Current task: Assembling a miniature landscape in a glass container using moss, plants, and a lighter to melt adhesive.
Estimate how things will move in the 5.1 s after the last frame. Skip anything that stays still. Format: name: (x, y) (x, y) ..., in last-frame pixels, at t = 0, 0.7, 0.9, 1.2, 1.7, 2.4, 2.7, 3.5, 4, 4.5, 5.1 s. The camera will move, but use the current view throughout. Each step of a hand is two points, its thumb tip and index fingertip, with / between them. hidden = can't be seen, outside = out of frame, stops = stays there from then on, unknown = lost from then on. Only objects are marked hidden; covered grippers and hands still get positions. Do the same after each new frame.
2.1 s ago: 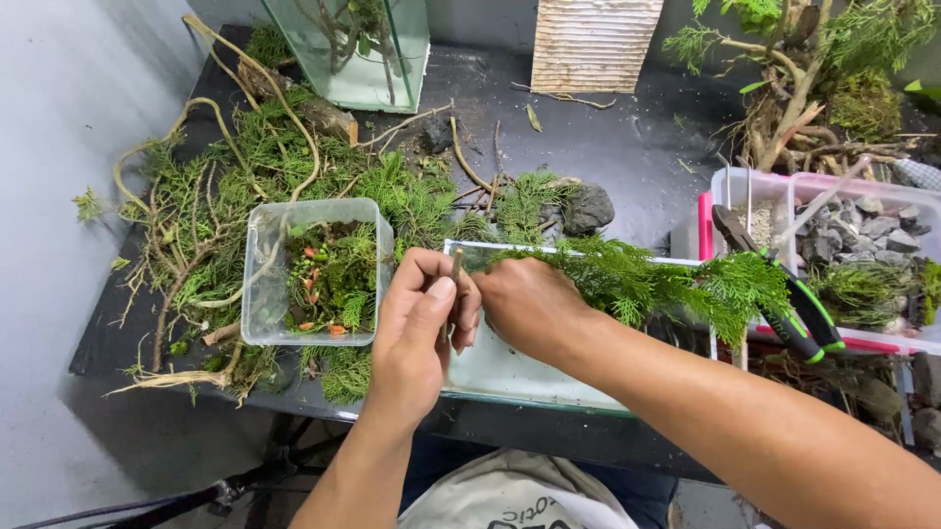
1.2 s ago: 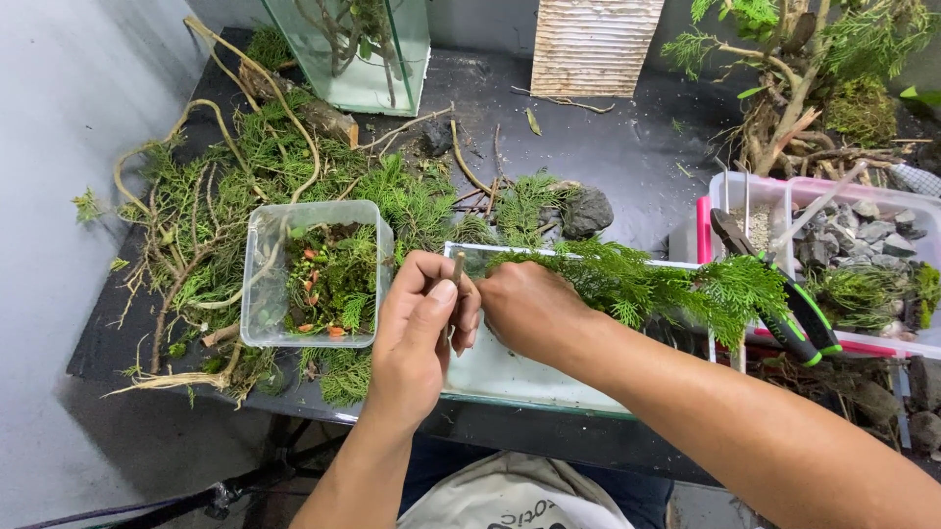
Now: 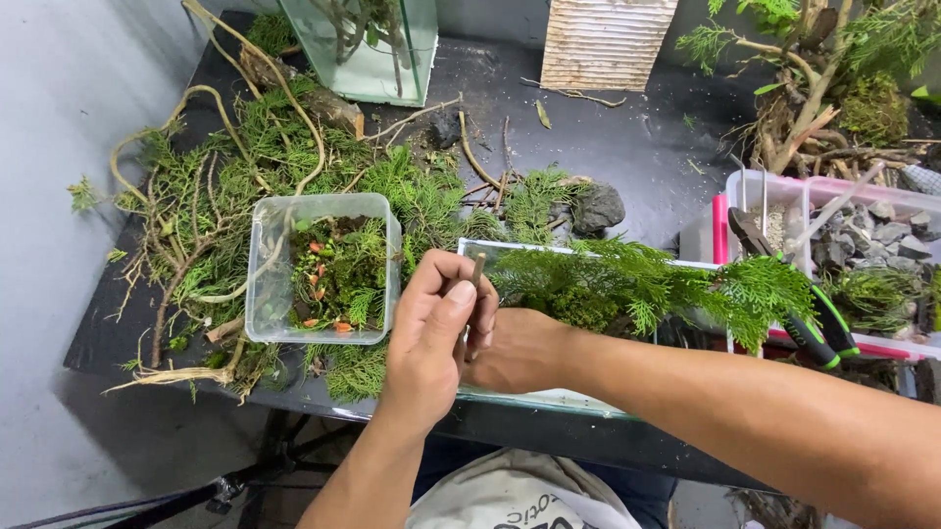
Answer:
short brown twigs: (475, 276) (477, 277) (476, 276) (475, 276) (478, 276) (477, 276) (478, 277) (426, 258) (574, 317) (537, 278) (542, 289)
orange lighter: hidden hidden hidden hidden hidden hidden hidden hidden (830, 461) (773, 433) (743, 418)
left hand: (467, 285)/(486, 290) (468, 282)/(487, 287) (468, 281)/(485, 284) (466, 283)/(483, 286) (466, 283)/(484, 288) (469, 285)/(485, 287) (469, 283)/(487, 288) (427, 268)/(430, 261) (564, 334)/(565, 315) (532, 316)/(524, 315) (536, 323)/(526, 317)
right hand: (476, 363)/(479, 370) (486, 327)/(500, 313) (484, 319)/(494, 303) (492, 315)/(495, 306) (507, 310)/(509, 317) (514, 301)/(520, 315) (509, 307)/(515, 321) (566, 296)/(548, 295) (588, 356)/(584, 356) (811, 389)/(771, 389) (723, 431)/(757, 419)

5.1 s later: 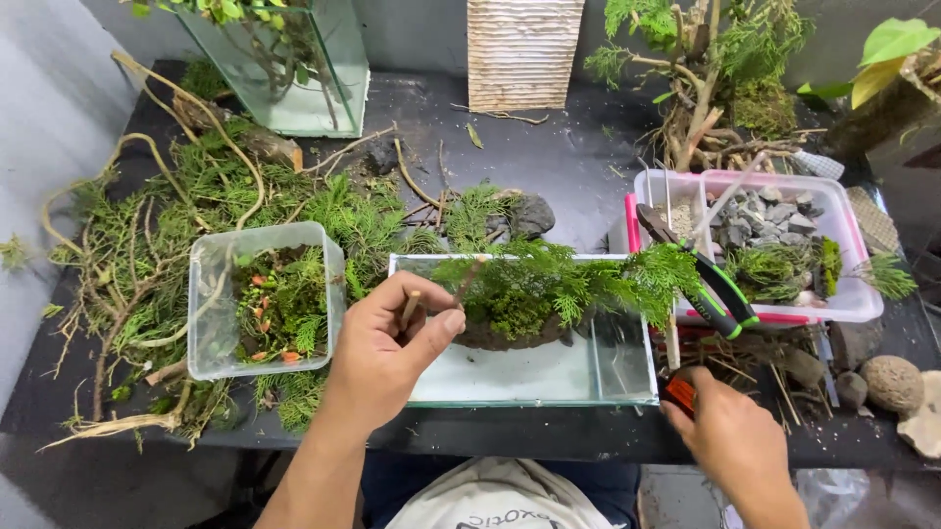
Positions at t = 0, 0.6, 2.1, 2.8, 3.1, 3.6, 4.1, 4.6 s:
short brown twigs: (462, 287) (469, 287) (472, 294) (516, 312) (486, 289) (487, 363) (493, 399) (497, 404)
orange lighter: (679, 392) (687, 396) (782, 196) (559, 245) (571, 255) (592, 309) (589, 337) (586, 336)
translucent glue stick: (728, 194) (728, 194) hidden (514, 221) (480, 226) (519, 299) (518, 337) (521, 338)
left hand: (458, 318)/(451, 314) (461, 318)/(455, 316) (456, 314)/(459, 309) (487, 325)/(490, 326) (460, 305)/(468, 302) (456, 363)/(460, 366) (468, 391)/(469, 394) (469, 394)/(475, 393)
right hand: (665, 408)/(693, 392) (677, 404)/(695, 386) (770, 195)/(752, 175) (493, 274)/(475, 267) (553, 272)/(533, 269) (593, 271)/(582, 330) (590, 301)/(577, 355) (578, 299)/(573, 351)

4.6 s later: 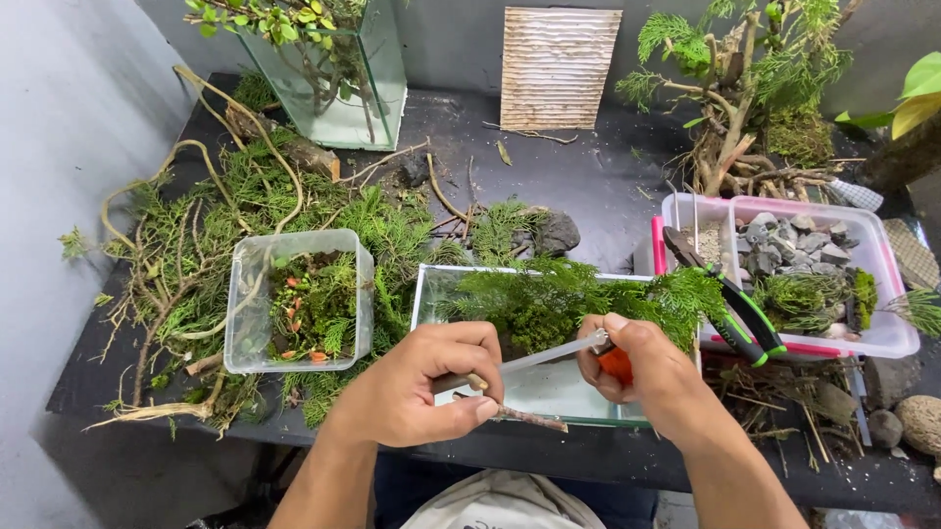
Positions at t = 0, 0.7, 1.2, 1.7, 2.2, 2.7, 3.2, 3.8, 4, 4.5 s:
short brown twigs: (522, 417) (517, 410) (512, 399) (514, 397) (520, 410) (518, 412) (517, 399) stops
left hand: (496, 406)/(501, 405) (491, 400)/(491, 404) (487, 386)/(491, 402) (486, 382)/(483, 393) (495, 392)/(492, 404) (494, 392)/(486, 405) (486, 382)/(495, 403) (488, 382)/(482, 395) stops

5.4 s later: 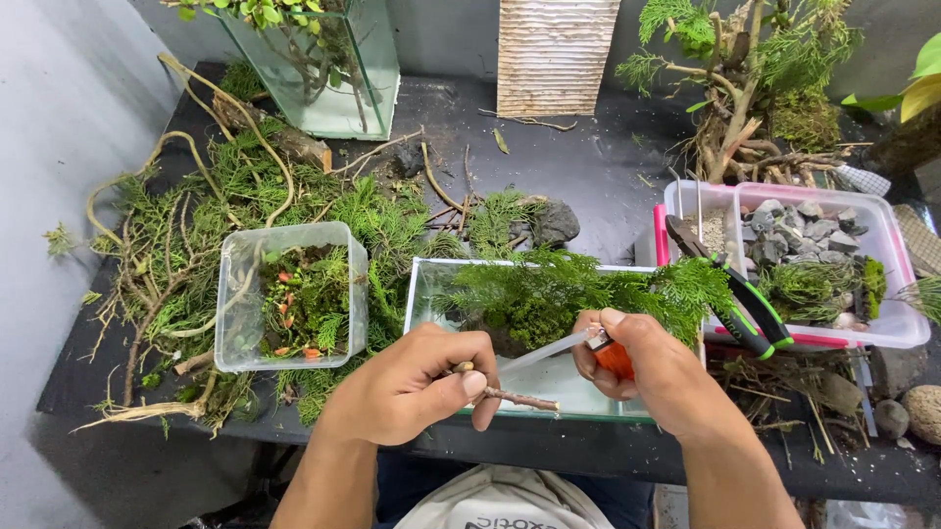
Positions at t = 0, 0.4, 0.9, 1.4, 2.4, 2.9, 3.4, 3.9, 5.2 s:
left hand: (484, 381)/(486, 410) (484, 378)/(484, 404) (479, 374)/(477, 393) (485, 382)/(481, 398) (485, 384)/(479, 401) (482, 376)/(494, 396) (479, 374)/(485, 395) stops

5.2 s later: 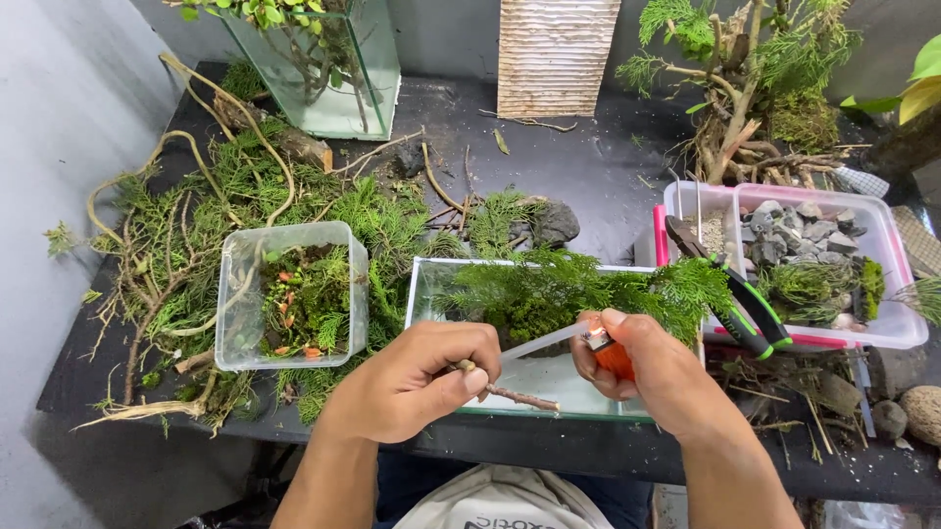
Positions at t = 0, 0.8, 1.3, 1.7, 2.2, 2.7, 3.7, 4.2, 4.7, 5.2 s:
short brown twigs: (515, 397) (516, 374) (506, 339) (513, 340) (517, 343) (519, 347) (521, 342) (520, 345) stops
orange lighter: (609, 353) (596, 316) (698, 328) (683, 358) (685, 356) (685, 366) (679, 374) (678, 372) (680, 369) (672, 375)
translucent glue stick: (544, 341) (538, 315) (611, 316) (593, 360) (597, 354) (601, 349) stops
left hand: (484, 374)/(480, 390) (482, 364)/(494, 378) (471, 337)/(481, 341) (481, 336)/(490, 340) (484, 342)/(493, 345) (486, 344)/(494, 348) (486, 341)/(493, 354) (484, 340)/(494, 357) (480, 338)/(493, 364) (483, 340)/(495, 366)
right hand: (602, 315)/(597, 366) (537, 326)/(517, 317) (625, 344)/(599, 330) (611, 373)/(588, 376) (614, 363)/(593, 371) (616, 366)/(607, 354) (611, 370)/(602, 356) (614, 370)/(603, 354) (620, 365)/(606, 336) (625, 361)/(600, 342)

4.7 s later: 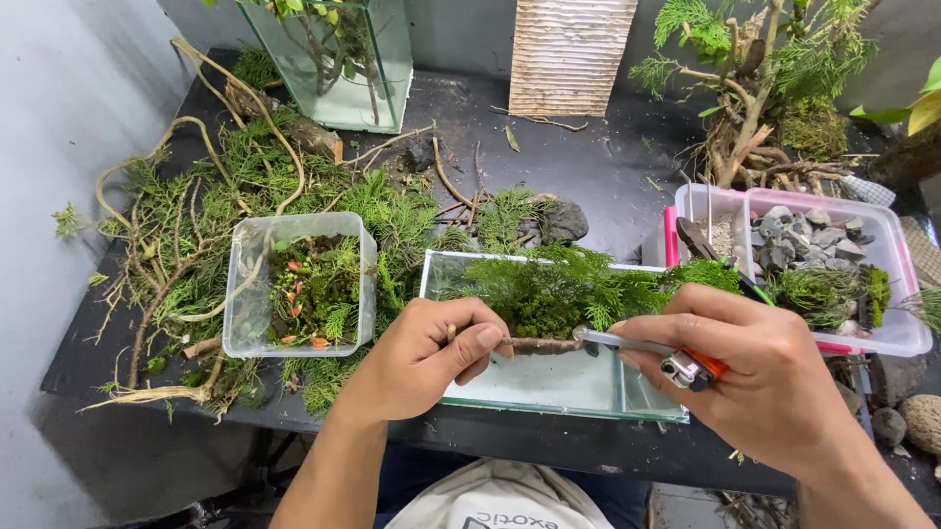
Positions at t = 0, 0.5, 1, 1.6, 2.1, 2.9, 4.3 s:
short brown twigs: (532, 342) (532, 345) (536, 331) (535, 328) (532, 328) (528, 327) (524, 323)
orange lighter: (692, 367) (683, 373) (681, 389) (645, 382) (643, 377) (639, 381) (638, 390)
translucent glue stick: (620, 342) (615, 345) (612, 360) (581, 352) (578, 353) (575, 353) (584, 353)
left hand: (495, 331)/(505, 357) (498, 332)/(507, 359) (503, 334)/(504, 338) (505, 335)/(505, 336) (502, 334)/(504, 331) stops
right hand: (631, 361)/(619, 332) (636, 358)/(613, 338) (622, 381)/(612, 361) (588, 369)/(582, 361) (586, 365)/(569, 376) (583, 368)/(569, 384) (584, 368)/(592, 350)

